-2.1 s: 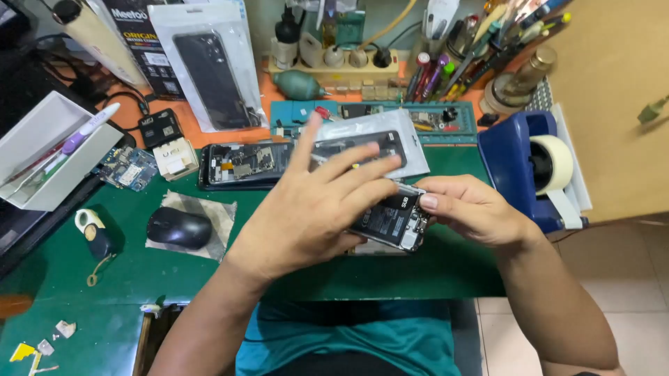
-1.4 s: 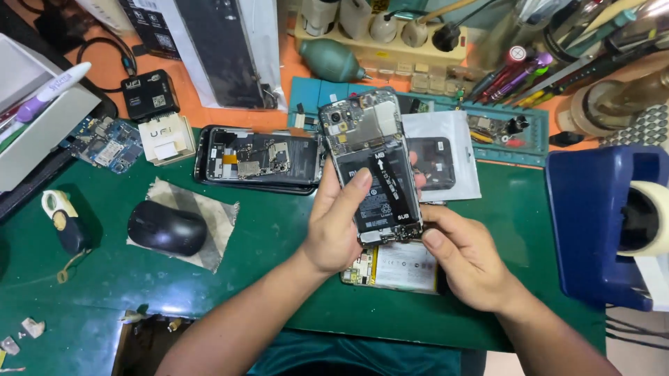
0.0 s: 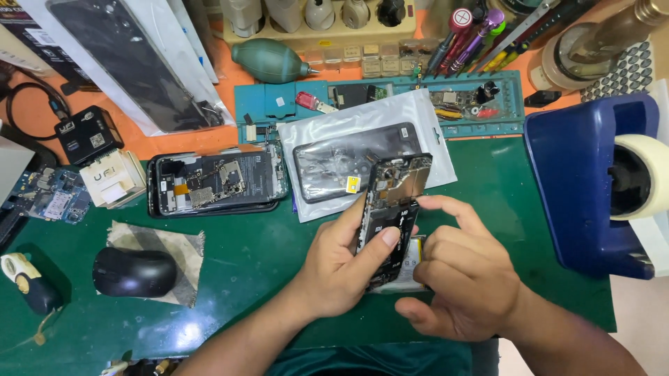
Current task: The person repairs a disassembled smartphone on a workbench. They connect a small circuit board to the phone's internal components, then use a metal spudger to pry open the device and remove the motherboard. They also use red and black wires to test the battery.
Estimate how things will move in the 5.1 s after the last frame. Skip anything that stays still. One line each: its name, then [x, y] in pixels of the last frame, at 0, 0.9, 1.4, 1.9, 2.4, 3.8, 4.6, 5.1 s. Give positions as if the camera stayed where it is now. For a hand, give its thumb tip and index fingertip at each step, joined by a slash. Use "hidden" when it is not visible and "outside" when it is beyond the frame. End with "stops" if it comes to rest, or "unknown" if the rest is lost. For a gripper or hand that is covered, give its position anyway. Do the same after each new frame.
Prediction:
opened smartphone with black battery: [389, 217] [343, 198] [327, 191] [329, 192] [338, 192] [388, 220] [381, 223] [377, 222]
small black circuit board: hidden [372, 265] [358, 258] [356, 259] [372, 256] hidden hidden hidden
left hand: [392, 233]/[403, 195] [343, 211]/[349, 171] [342, 214]/[334, 173] [344, 212]/[342, 177] [360, 219]/[344, 169] [406, 250]/[385, 175] [394, 249]/[392, 245] [397, 252]/[395, 243]
right hand: [403, 307]/[421, 282] [415, 233]/[418, 232] [374, 239]/[380, 241] [370, 238]/[374, 241] [400, 234]/[397, 236] [426, 228]/[418, 244] [407, 252]/[410, 236] [406, 249]/[408, 238]

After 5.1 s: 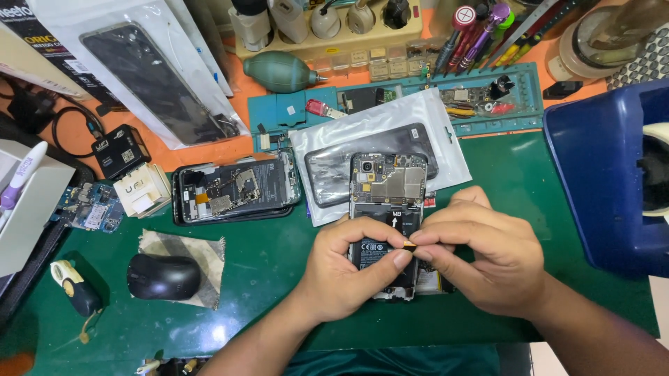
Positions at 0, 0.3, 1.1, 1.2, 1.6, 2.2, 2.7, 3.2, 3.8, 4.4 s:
opened smartphone with black battery: [385, 225] [384, 223] [353, 195] [361, 202] [380, 222] [378, 223] [378, 224] [367, 213] [370, 216] [371, 217]
small black circuit board: hidden hidden [414, 267] [425, 247] [420, 242] [421, 243] [420, 240] [430, 205] [428, 222] [429, 223]
left hand: [405, 254]/[403, 246] [405, 252]/[403, 245] [360, 213]/[360, 207] [371, 222]/[372, 212] [390, 239]/[405, 238] [390, 244]/[403, 241] [390, 244]/[403, 239] [377, 226]/[390, 219] [379, 229]/[391, 220] [380, 230]/[392, 221]
right hand: [414, 251]/[416, 240] [416, 251]/[416, 240] [422, 268]/[431, 262] [441, 256]/[443, 245] [449, 254]/[437, 255] [450, 255]/[436, 255] [445, 244]/[434, 259] [453, 220]/[454, 199] [442, 239]/[444, 212] [442, 240]/[443, 211]

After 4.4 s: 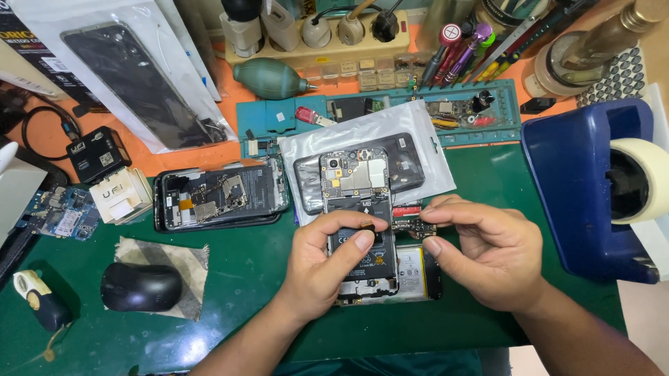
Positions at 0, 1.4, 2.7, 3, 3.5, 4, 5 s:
right hand: [428, 244]/[429, 216] [427, 244]/[429, 219] [428, 245]/[427, 219] [427, 245]/[426, 219] [426, 247]/[427, 221] [444, 218]/[437, 225] [447, 217]/[438, 231]

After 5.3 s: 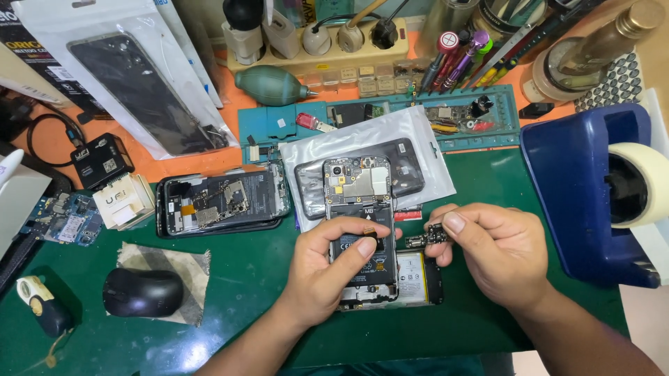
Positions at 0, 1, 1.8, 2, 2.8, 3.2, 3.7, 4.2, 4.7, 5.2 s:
opened smartphone with black battery: [361, 230] [358, 224] [343, 217] [345, 219] [345, 218] [298, 197] [329, 141] [335, 168] [358, 183] [361, 182]
small black circuit board: [426, 236] [430, 191] [355, 236] [359, 236] [463, 163] [458, 175] [428, 213] [418, 214] [429, 191] [431, 189]
left hand: [370, 241]/[382, 231] [371, 239]/[382, 221] [350, 226]/[361, 240] [351, 225]/[363, 241] [377, 244]/[293, 154] [363, 235]/[279, 148] [348, 201]/[305, 78] [350, 232]/[328, 109] [356, 234]/[372, 131] [355, 231]/[372, 127]
right hand: [450, 221]/[436, 224] [450, 190]/[442, 176] [395, 257]/[375, 231] [401, 249]/[387, 222] [461, 165]/[465, 152] [446, 175]/[449, 157] [409, 210]/[411, 192] [421, 203]/[425, 196] [428, 179]/[423, 172] [419, 200]/[421, 169]

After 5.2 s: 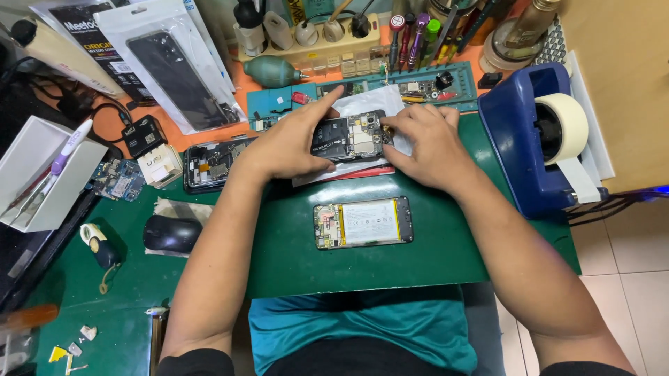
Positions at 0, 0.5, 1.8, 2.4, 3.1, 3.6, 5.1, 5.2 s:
opened smartphone with white and yellow battery: [363, 222] [363, 222] [366, 167] [352, 184] [352, 186] [352, 185] [339, 175] [339, 175]
left hand: [330, 171]/[339, 88] [336, 177]/[337, 108] [343, 171]/[352, 131] [328, 160]/[343, 141] [326, 151]/[350, 149] [330, 164]/[346, 146] [328, 162]/[337, 137] [330, 163]/[337, 136]
right hand: [384, 150]/[383, 125] [388, 148]/[385, 124] [359, 185]/[357, 163] [343, 193]/[340, 178] [342, 193]/[339, 181] [342, 192]/[341, 183] [337, 195]/[334, 157] [343, 195]/[346, 149]

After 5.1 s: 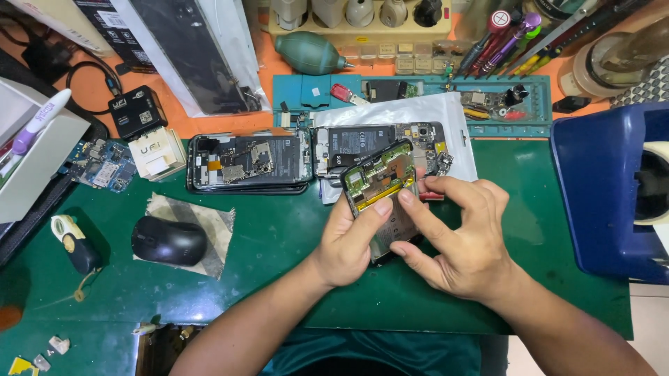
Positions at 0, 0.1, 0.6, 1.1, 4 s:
opened smartphone with white and yellow battery: [386, 203] [387, 204] [412, 223] [410, 307] [420, 288]
left hand: [391, 200]/[404, 168] [395, 203]/[406, 167] [410, 218]/[411, 157] [383, 342]/[381, 246] [376, 316]/[356, 231]
right hand: [395, 241]/[402, 196] [402, 241]/[421, 190] [450, 196]/[461, 173] [401, 280]/[396, 266] unknown

